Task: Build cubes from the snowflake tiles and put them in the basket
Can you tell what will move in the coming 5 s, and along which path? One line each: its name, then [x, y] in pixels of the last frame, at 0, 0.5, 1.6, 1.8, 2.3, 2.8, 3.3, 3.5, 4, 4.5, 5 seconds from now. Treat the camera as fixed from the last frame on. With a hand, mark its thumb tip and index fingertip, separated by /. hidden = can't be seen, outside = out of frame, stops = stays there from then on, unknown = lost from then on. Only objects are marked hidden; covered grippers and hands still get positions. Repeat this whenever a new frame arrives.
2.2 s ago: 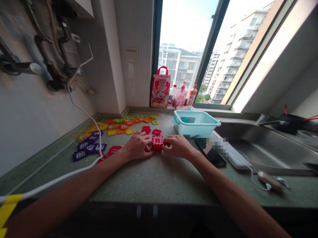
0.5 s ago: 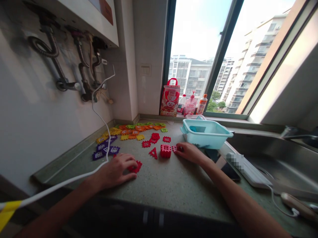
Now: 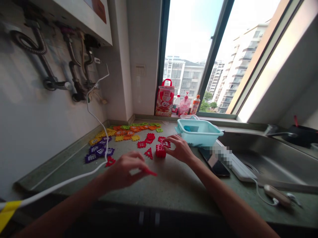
red square snowflake tile: [148, 172] [152, 138] [154, 140] [152, 148] hidden hidden hidden hidden hidden hidden hidden
red square snowflake tile: [166, 143] [161, 138] [163, 147] [159, 150] [164, 146] [170, 151] [170, 151] [170, 151] [171, 151] [171, 151] [169, 139]
red square snowflake tile: [142, 144] hidden hidden hidden hidden [141, 140] [153, 134] [159, 140] [163, 141] hidden hidden
red square snowflake tile: [151, 137] [151, 137] [151, 137] [151, 137] [151, 137] [151, 137] [151, 137] [151, 137] [151, 136] [148, 140] [145, 144]
left hand: [147, 171]/[151, 170] [162, 140]/[157, 131] [155, 148]/[159, 140] [158, 158]/[164, 148] [151, 152]/[153, 143] [146, 145]/[143, 141] [151, 137]/[151, 134] [160, 144]/[161, 141] [152, 143]/[153, 138] [150, 143]/[148, 140] [144, 145]/[143, 143]
right hand: [165, 147]/[164, 142] [161, 148]/[157, 138] [164, 152]/[161, 141] [159, 159]/[155, 148] [162, 148]/[161, 142] [170, 143]/[167, 142] [167, 146]/[164, 137] [163, 150]/[159, 143] [164, 146]/[161, 138] [172, 148]/[168, 144] [172, 143]/[169, 139]

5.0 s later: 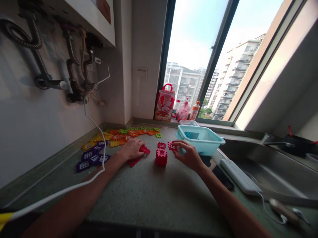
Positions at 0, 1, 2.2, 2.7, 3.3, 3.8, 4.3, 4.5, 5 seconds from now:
red square snowflake tile: [172, 146] [166, 145] [164, 151] hidden hidden hidden hidden hidden hidden
red square snowflake tile: [145, 150] [160, 143] [159, 148] [166, 146] hidden hidden hidden hidden hidden
left hand: [144, 151]/[143, 149] [163, 150]/[158, 145] [157, 153]/[161, 140] [156, 157]/[151, 154] [157, 162]/[150, 157] [154, 159]/[153, 158] [158, 157]/[159, 145] [160, 157]/[160, 143] [159, 147]/[158, 146]
right hand: [175, 151]/[171, 146] [166, 155]/[164, 145] [166, 157]/[164, 147] [167, 151]/[167, 145] [166, 154]/[165, 148] [174, 157]/[172, 159] [167, 155]/[166, 144] [165, 155]/[164, 147] [167, 154]/[168, 141]

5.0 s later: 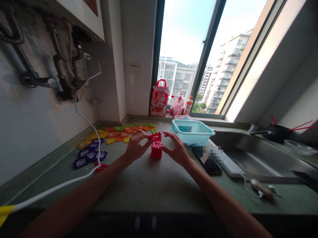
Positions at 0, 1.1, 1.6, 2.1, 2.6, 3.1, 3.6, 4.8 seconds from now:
left hand: [153, 141]/[152, 140] [154, 157]/[149, 151] [154, 156]/[150, 154] [154, 157]/[150, 154] [155, 155]/[150, 149] [158, 157]/[156, 148] [154, 159]/[148, 155] [155, 160]/[147, 159]
right hand: [161, 147]/[161, 135] [161, 153]/[165, 150] [163, 152]/[164, 153] [163, 154]/[164, 155] [163, 151]/[165, 145] [161, 148]/[159, 140] [164, 155]/[166, 154] [165, 156]/[168, 159]

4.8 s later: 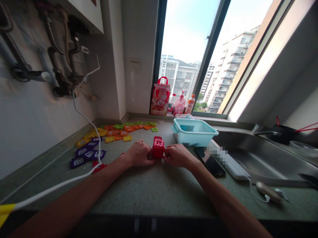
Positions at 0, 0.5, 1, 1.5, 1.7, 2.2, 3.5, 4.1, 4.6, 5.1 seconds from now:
left hand: [155, 160]/[147, 159] [155, 158]/[147, 155] [156, 155]/[150, 149] [156, 153]/[151, 151] [156, 153]/[151, 151] [140, 137]/[139, 139] [164, 138]/[162, 137] [154, 147]/[154, 135] [155, 151]/[151, 145] [157, 151]/[153, 150]
right hand: [166, 157]/[169, 159] [166, 155]/[170, 156] [164, 151]/[168, 152] [166, 150]/[167, 152] [165, 150]/[167, 152] [166, 147]/[162, 138] [167, 148]/[167, 133] [163, 143]/[162, 136] [167, 146]/[167, 143] [167, 148]/[166, 149]

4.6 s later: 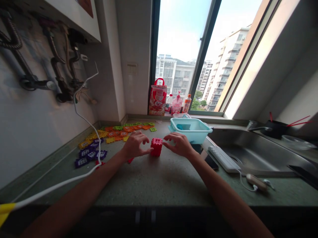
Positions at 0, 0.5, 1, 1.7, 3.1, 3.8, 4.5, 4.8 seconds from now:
left hand: [153, 149]/[149, 144] [155, 149]/[151, 148] [156, 150]/[152, 138] [155, 148]/[154, 139] [150, 153]/[148, 148] [151, 156]/[147, 148] [148, 158]/[148, 156] [149, 157]/[147, 153]
right hand: [163, 144]/[164, 141] [164, 146]/[163, 147] [162, 146]/[162, 137] [160, 146]/[158, 140] [167, 147]/[163, 145] [169, 146]/[165, 146] [164, 155]/[167, 158] [164, 154]/[164, 156]

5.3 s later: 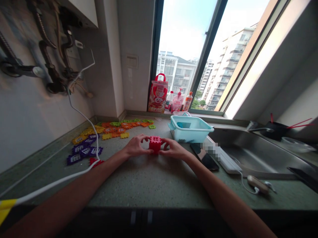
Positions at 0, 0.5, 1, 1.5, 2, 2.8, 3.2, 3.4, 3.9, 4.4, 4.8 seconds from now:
red triangular snowflake tile: [126, 159] [126, 159] [126, 159] [126, 159] [126, 159] [126, 159] [135, 169] [137, 171] [140, 173] [143, 175] [144, 172]
red triangular snowflake tile: [96, 163] [96, 163] [96, 163] [96, 163] [96, 163] [96, 163] [96, 163] [98, 172] [105, 201] [145, 133] [150, 134]
left hand: [153, 152]/[151, 140] [151, 152]/[150, 143] [152, 152]/[151, 143] [152, 152]/[151, 142] [150, 152]/[146, 151] [126, 141]/[124, 142] [130, 184]/[136, 167] [118, 179]/[123, 162] [96, 213]/[112, 205] [147, 131]/[146, 130] [151, 137]/[150, 131]
right hand: [159, 153]/[158, 141] [158, 152]/[155, 141] [158, 152]/[154, 141] [159, 152]/[156, 141] [162, 151]/[162, 151] [164, 151]/[171, 157] [142, 178]/[134, 169] [140, 179]/[136, 171] [147, 177]/[143, 171] [146, 170]/[140, 173] [154, 182]/[144, 178]

